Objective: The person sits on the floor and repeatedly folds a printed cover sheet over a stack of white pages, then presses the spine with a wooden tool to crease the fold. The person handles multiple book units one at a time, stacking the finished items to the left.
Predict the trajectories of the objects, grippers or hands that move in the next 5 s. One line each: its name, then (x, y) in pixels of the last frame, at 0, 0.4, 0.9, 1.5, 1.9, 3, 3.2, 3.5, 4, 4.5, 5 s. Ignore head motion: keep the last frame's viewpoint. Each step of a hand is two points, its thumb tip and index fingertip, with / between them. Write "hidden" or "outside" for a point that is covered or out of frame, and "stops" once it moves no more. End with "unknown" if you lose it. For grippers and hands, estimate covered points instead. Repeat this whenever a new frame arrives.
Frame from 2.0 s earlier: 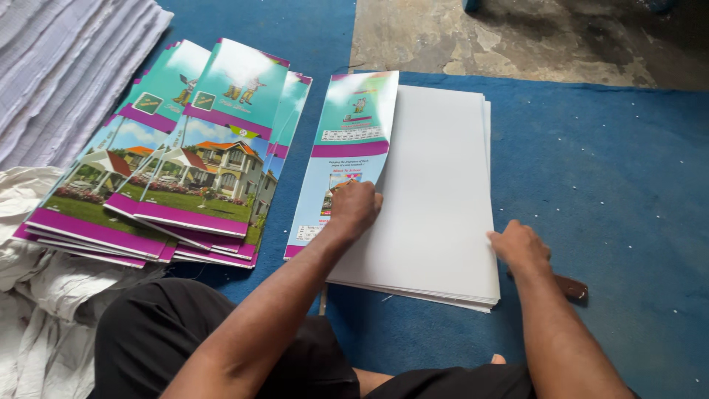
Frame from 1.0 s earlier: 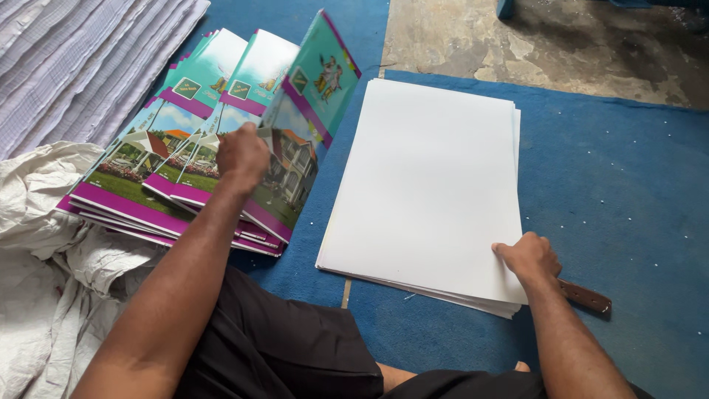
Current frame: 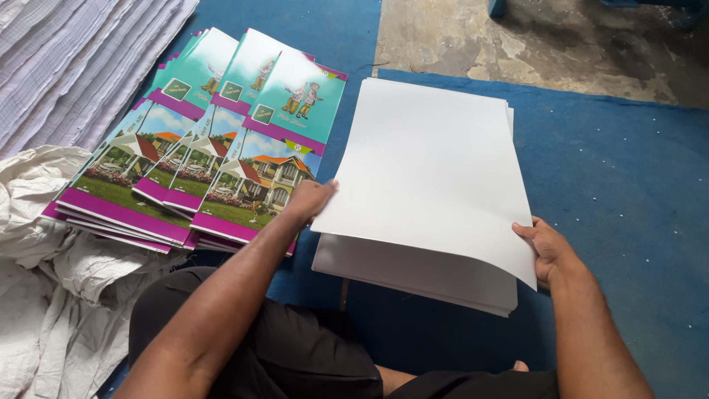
printed cover sheet with white reverse: (430, 177) (433, 185) (439, 187) (425, 161) (409, 157) (406, 166) (406, 167) (406, 168) (405, 167) (409, 157) (412, 160)
left hand: (333, 183)/(330, 199) (346, 206)/(341, 190) (367, 211)/(365, 198) (366, 209)/(366, 212) (380, 206)/(374, 209) (365, 206)/(360, 195) (365, 206)/(361, 196) (368, 205)/(375, 195) (387, 228)/(390, 200) (387, 227)/(395, 193) (396, 240)/(395, 192)
right hand: (515, 225)/(516, 219) (514, 230)/(523, 212) (477, 195)/(496, 184) (412, 214)/(412, 190) (405, 202)/(409, 183) (404, 199)/(432, 169) (404, 199)/(432, 170) (404, 200)/(431, 172) (412, 198)/(427, 178) (408, 203)/(424, 180) (475, 208)/(476, 193)

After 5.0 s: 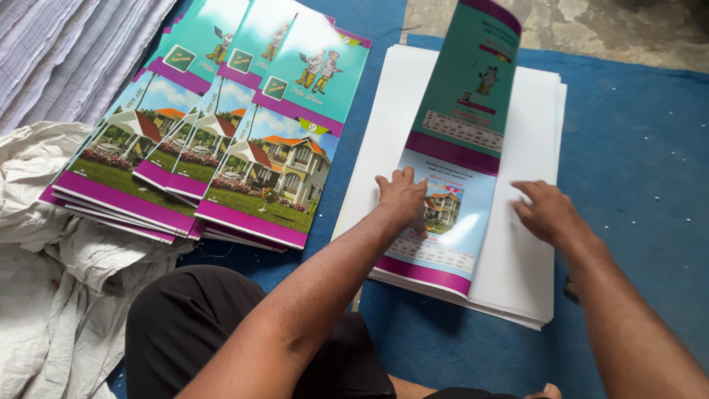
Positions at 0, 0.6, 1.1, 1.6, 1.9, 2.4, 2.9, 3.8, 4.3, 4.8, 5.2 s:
flat dark wooden creasing tool: (573, 287) (622, 318) (566, 249) (506, 199) (504, 147) (496, 97) (501, 66) (505, 79) (509, 132) (506, 209) (510, 266)
left hand: (422, 239)/(421, 184) (423, 243)/(420, 182) (423, 242)/(420, 182) (421, 238)/(420, 179) (420, 236)/(420, 177) (411, 228)/(419, 179) (406, 234)/(417, 177) (410, 226)/(416, 175) (421, 234)/(417, 175) stops
right hand: (514, 204)/(515, 186) (605, 314)/(606, 293) (543, 242)/(530, 218) (494, 210)/(481, 188) (496, 173)/(486, 152) (497, 134)/(492, 112) (503, 101)/(509, 79) (500, 113)/(494, 94) (493, 152)/(484, 141) (492, 208)/(477, 198) (490, 243)/(476, 241)

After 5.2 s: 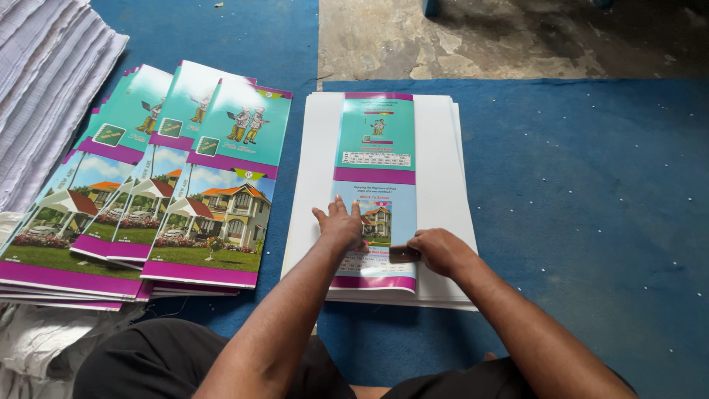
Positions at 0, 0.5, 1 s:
flat dark wooden creasing tool: (410, 254) (411, 283) (414, 292)
left hand: (368, 254)/(355, 200) (366, 232)/(362, 213) (378, 246)/(375, 230)
right hand: (422, 248)/(412, 249) (422, 273)/(417, 277) (426, 288)/(419, 284)

